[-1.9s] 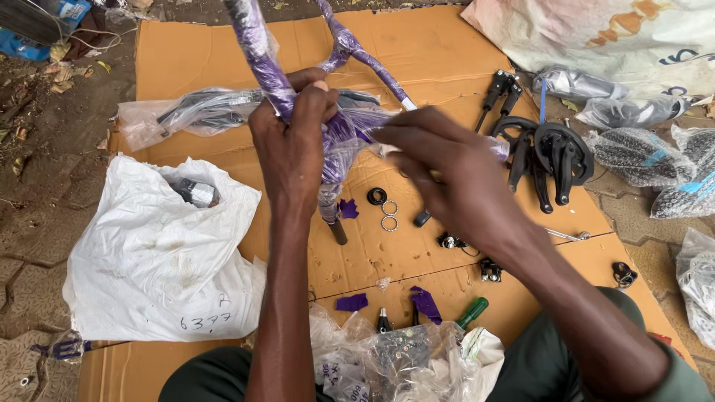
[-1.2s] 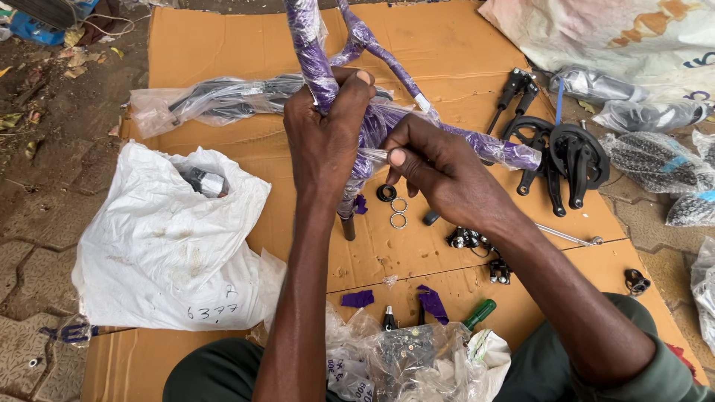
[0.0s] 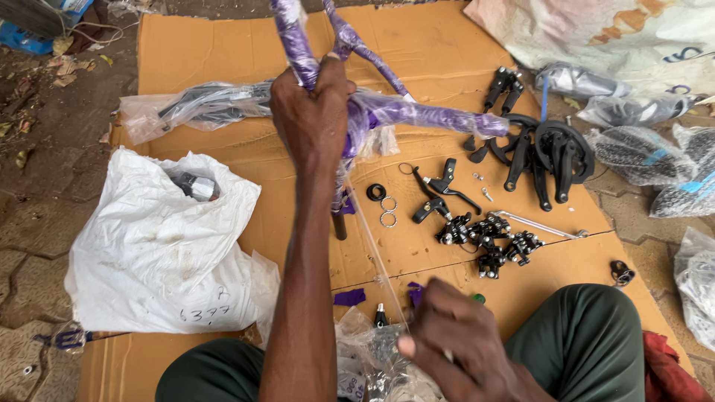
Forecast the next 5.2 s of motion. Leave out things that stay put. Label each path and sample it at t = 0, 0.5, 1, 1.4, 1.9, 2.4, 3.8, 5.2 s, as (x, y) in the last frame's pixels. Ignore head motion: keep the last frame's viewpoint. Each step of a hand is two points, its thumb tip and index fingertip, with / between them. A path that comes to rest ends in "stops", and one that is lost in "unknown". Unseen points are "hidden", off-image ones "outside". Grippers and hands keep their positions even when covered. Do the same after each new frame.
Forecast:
black handlebar with stem, purple-wrapped: (337, 121) (334, 128) (335, 165) (337, 129) (340, 131) (305, 130) (311, 186) (319, 144)
clear plastic wrap: (363, 140) (370, 118) (399, 137) (368, 128) (482, 99) (555, 74) (413, 138) (341, 224)
long purple cloth strip: (393, 112) (392, 116) (403, 165) (394, 125) (396, 123) (378, 112) (371, 215) (385, 119)
black rubber band: hidden hidden hidden hidden hidden (449, 123) (382, 328) (461, 136)
left hand: (332, 71)/(344, 91) (333, 67)/(343, 77) (352, 114)/(366, 116) (334, 82)/(339, 103) (337, 78)/(345, 96) (286, 82)/(298, 99) (314, 131)/(334, 127) (323, 82)/(335, 93)
right hand: (395, 349)/(393, 335) (402, 349)/(394, 332) (393, 122)/(379, 114) (427, 212)/(401, 201) (504, 132)/(487, 121) (542, 134)/(528, 133) (489, 97)/(475, 93) (339, 205)/(344, 215)

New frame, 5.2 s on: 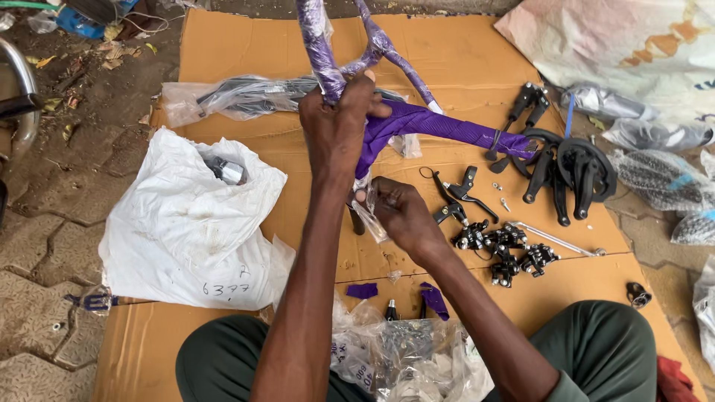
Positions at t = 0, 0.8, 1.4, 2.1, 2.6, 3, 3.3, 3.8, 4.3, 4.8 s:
black handlebar with stem, purple-wrapped: (352, 140) (341, 135) (346, 158) (356, 163) (349, 160) (290, 144) (319, 153) (334, 140) (329, 140) (354, 170)
clear plastic wrap: (371, 214) (405, 331) (406, 366) stops
long purple cloth strip: (419, 121) (404, 122) (403, 162) (412, 171) (406, 167) (345, 121) (382, 135) (411, 138) (393, 166) (417, 109)
black rubber band: (495, 141) (489, 150) (461, 243) (460, 266) (470, 280) (461, 352) (431, 386) stops
left hand: (364, 79)/(372, 92) (352, 80)/(363, 86) (359, 106)/(384, 120) (382, 113)/(402, 131) (372, 109)/(387, 125) (267, 86)/(288, 92) (306, 102)/(333, 107) (328, 85)/(348, 96) (326, 81)/(346, 94) (379, 123)/(383, 120)
right hand: (363, 201)/(366, 212) (397, 374)/(382, 347) (513, 247)/(504, 233) (480, 279)/(467, 258) (508, 289)/(497, 287) (480, 369)/(481, 348) (546, 146)/(465, 165) (464, 197)/(476, 201) (425, 252)/(417, 239) (454, 48)/(454, 35)

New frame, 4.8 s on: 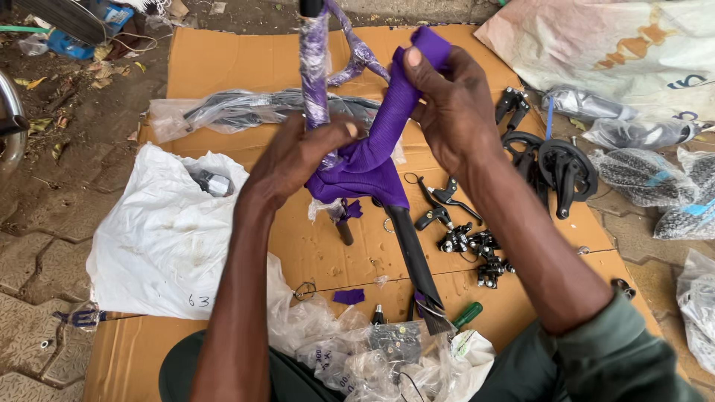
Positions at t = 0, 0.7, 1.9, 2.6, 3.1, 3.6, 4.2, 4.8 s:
black handlebar with stem, purple-wrapped: (330, 179) (332, 159) (348, 158) (329, 155) (351, 161) (283, 146) (273, 149) (251, 161)
long purple cloth strip: (391, 117) (393, 157) (359, 195) outside stops
left hand: (350, 133)/(357, 129) (357, 76)/(345, 103) (389, 83)/(374, 95) (364, 62)/(324, 70) (383, 74)/(356, 95) (294, 42)/(290, 77) (264, 82)/(287, 105) (122, 69)/(166, 97)
right hand: (418, 58)/(421, 46) (400, 129)/(416, 122) (368, 230)/(377, 244) (417, 304)/(405, 282) (362, 184)/(377, 168) unknown

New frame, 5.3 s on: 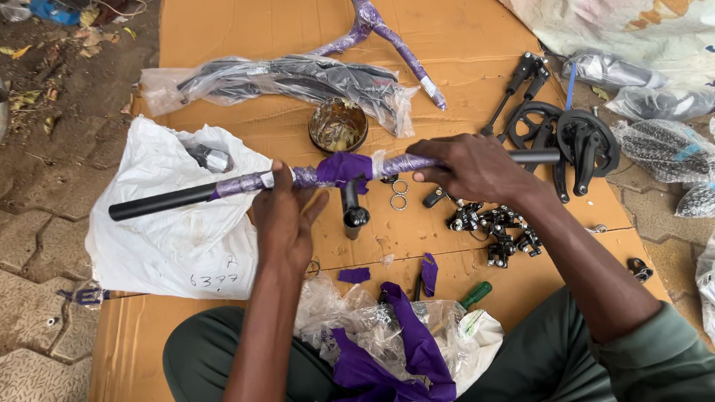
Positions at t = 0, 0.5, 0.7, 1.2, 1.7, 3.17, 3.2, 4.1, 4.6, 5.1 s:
black handlebar with stem, purple-wrapped: (346, 170) (369, 226) (380, 221) (390, 210) (385, 214) (403, 221) (407, 218) (402, 161) (425, 171) (434, 171)
left hand: (286, 163)/(300, 173) (349, 266)/(329, 260) (352, 248)/(342, 239) (344, 216)/(343, 216) (343, 216)/(343, 222) (352, 232)/(382, 187) (354, 236)/(364, 194) (254, 140)/(284, 147) (271, 131)/(300, 142) (293, 123)/(308, 137)
right hand: (418, 182)/(412, 158) (446, 225)/(421, 198) (425, 204)/(423, 192) (419, 227)/(422, 196) (407, 226)/(426, 214) (446, 247)/(455, 227) (448, 247)/(458, 227) (409, 215)/(428, 190) (421, 233)/(433, 242) (418, 249)/(438, 244)

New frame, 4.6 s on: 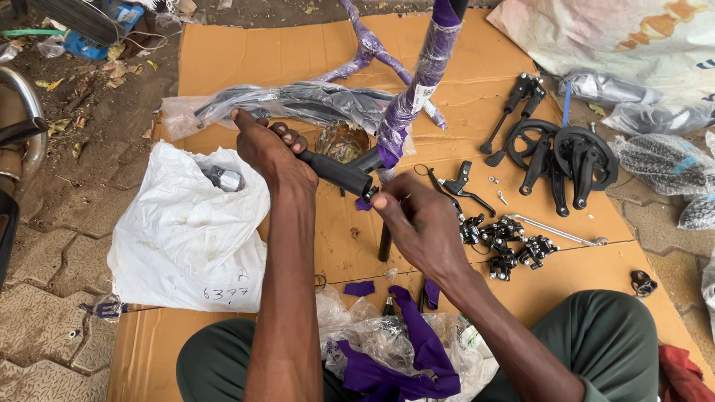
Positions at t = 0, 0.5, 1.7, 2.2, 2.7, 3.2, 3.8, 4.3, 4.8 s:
black handlebar with stem, purple-wrapped: (388, 151) (395, 149) (407, 144) (412, 151) (409, 154) (415, 152) stops
left hand: (233, 110)/(263, 122) (253, 102)/(269, 116) (270, 88)/(278, 104) (251, 103)/(287, 110) (256, 107)/(288, 114) (257, 106)/(288, 113) (255, 99)/(287, 105) (251, 101)/(286, 105) (255, 103)/(288, 112)
right hand: (371, 200)/(387, 212) (368, 216)/(391, 212) (383, 199)/(399, 208) (395, 192)/(394, 226) (391, 199)/(404, 211) (400, 187)/(404, 215) (391, 199)/(406, 209) (404, 179)/(405, 201) (399, 185)/(403, 211)

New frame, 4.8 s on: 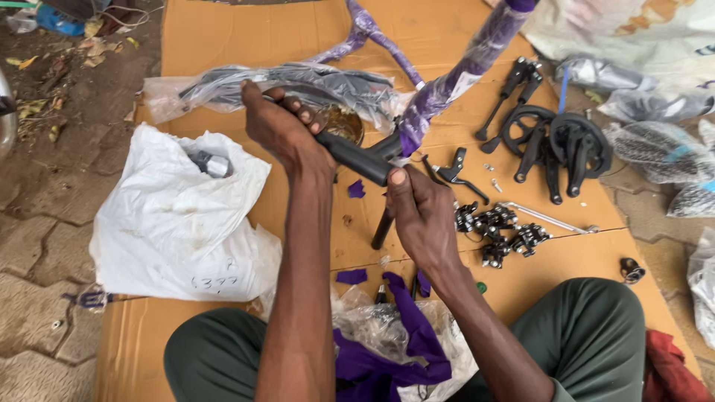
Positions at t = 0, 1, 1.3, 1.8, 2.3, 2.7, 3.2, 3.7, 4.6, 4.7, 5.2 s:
black handlebar with stem, purple-wrapped: (408, 136) (562, 3) (519, 44) (492, 84) stops
handlebar wrapped in purple cloth and plastic: (363, 22) (363, 22) (363, 22) (363, 22) (350, 21) (330, 3) (282, 6) (321, 201) (397, 181) (394, 183) (372, 173)
left hand: (241, 89)/(275, 98) (305, 192)/(304, 185) (272, 199)/(272, 199) (266, 190)/(272, 196) (277, 190)/(286, 198) (279, 188)/(274, 194) (251, 177)/(246, 172) (396, 226)/(375, 176) (523, 211)/(478, 178) (517, 206)/(476, 177) (473, 160)/(462, 155)
right hand: (391, 173)/(395, 199) (515, 147)/(536, 135) (518, 126)/(539, 109) (478, 109)/(493, 89) (421, 44)/(432, 53) (382, 61)/(394, 69) (520, 74)/(528, 42) (486, 229)/(483, 176) (560, 130)/(533, 156) (557, 117)/(531, 149) (446, 364)/(435, 335)

